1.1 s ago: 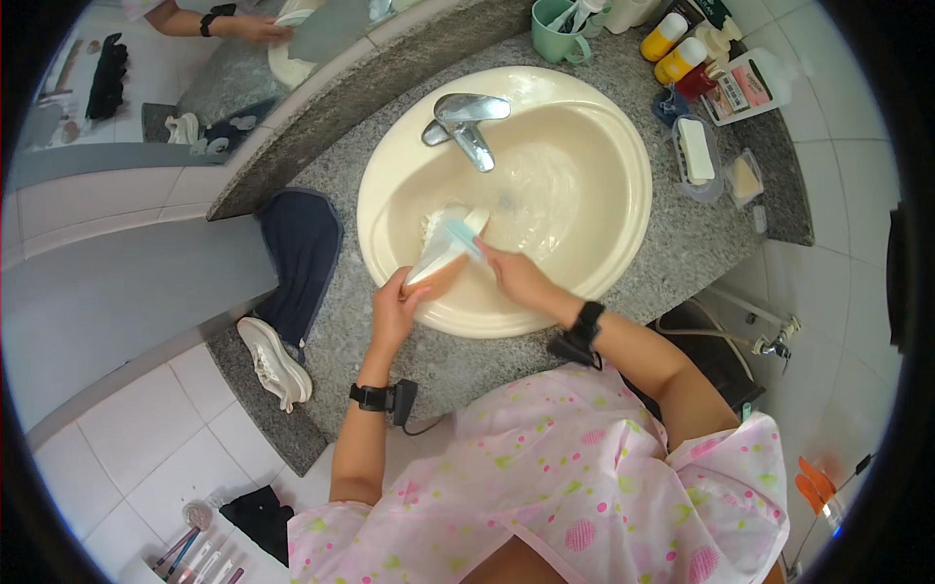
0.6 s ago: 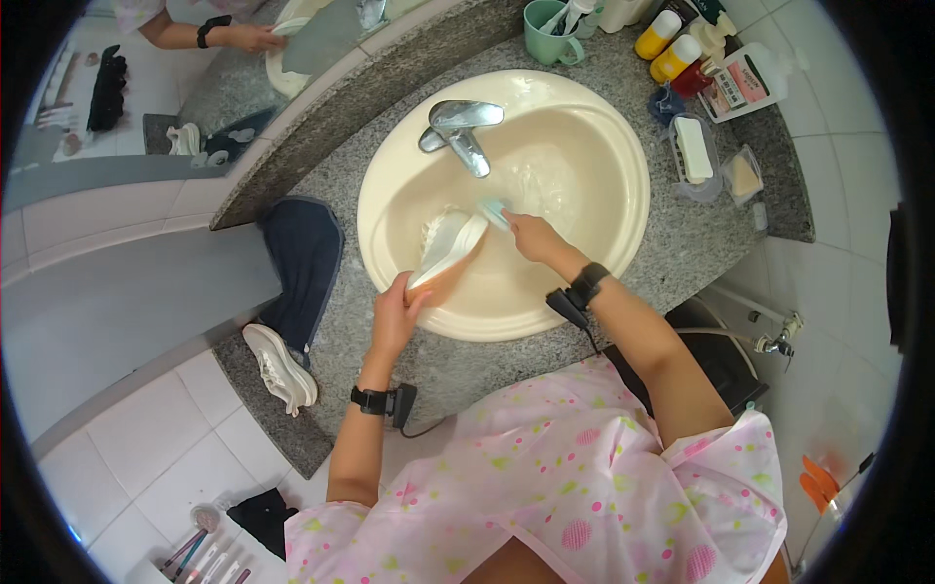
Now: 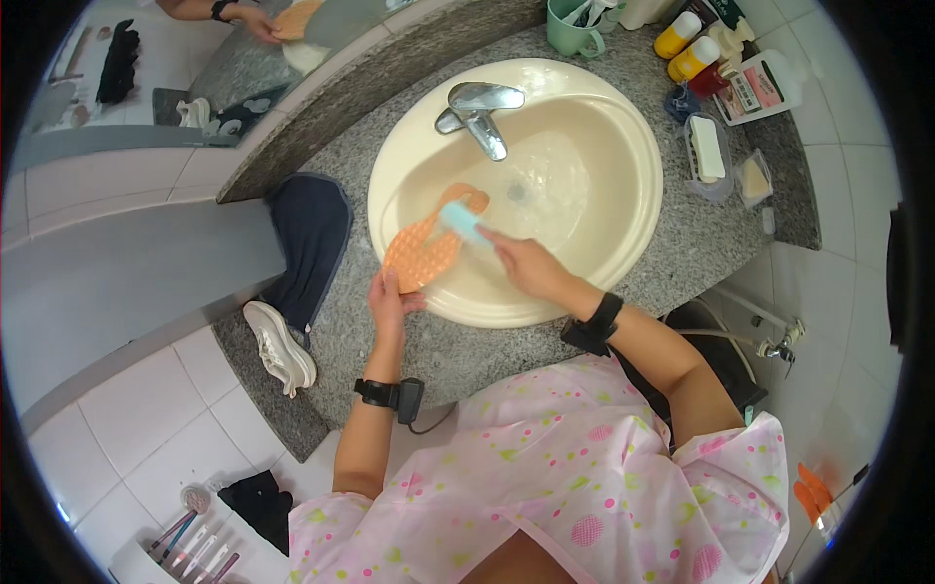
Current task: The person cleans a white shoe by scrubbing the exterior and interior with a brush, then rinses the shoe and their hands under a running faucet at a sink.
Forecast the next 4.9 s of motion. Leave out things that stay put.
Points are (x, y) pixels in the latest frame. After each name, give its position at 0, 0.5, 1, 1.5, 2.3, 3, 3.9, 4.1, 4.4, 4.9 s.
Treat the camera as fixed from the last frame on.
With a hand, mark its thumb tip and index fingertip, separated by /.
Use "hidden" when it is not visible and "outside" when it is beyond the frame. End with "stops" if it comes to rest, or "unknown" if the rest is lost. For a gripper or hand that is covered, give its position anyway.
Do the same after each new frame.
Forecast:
white sneaker with orange sole: (434, 241) (442, 239) (453, 231) (458, 230) (458, 234) (464, 226) (460, 233) (464, 226) (458, 234) (462, 235)
light blue scrub brush: (466, 225) (467, 223) (482, 214) (486, 213) (512, 200) (467, 244) (486, 207) (454, 244) (550, 184) (479, 216)
left hand: (391, 268)/(396, 265) (439, 282)/(388, 249) (446, 276)/(414, 224) (449, 275)/(419, 224) (448, 279)/(419, 228) (449, 277)/(420, 226) (451, 275)/(421, 224) (450, 276)/(419, 227) (450, 276)/(420, 232) (448, 253)/(422, 243)
right hand: (503, 255)/(483, 226) (507, 251)/(480, 223) (508, 244)/(490, 215) (512, 246)/(494, 219) (532, 221)/(520, 199) (506, 265)/(479, 239) (512, 237)/(491, 211) (500, 269)/(470, 245) (572, 211)/(559, 185) (512, 248)/(493, 220)

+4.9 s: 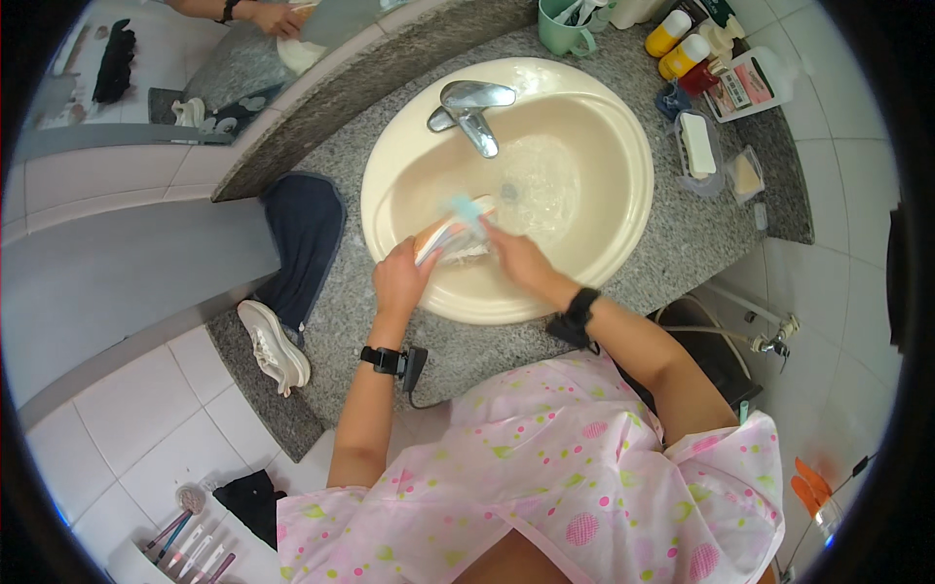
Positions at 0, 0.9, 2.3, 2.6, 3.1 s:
white sneaker with orange sole: (453, 234) (443, 221) (468, 232) stops
light blue scrub brush: (470, 215) (507, 192) (465, 226) (496, 210) (556, 192)
left hand: (440, 251)/(414, 242) (415, 240)/(408, 249) (444, 253)/(429, 247) stops
right hand: (503, 245)/(484, 218) (522, 224)/(512, 195) (503, 257)/(482, 233) (516, 248)/(500, 215) (574, 220)/(575, 194)

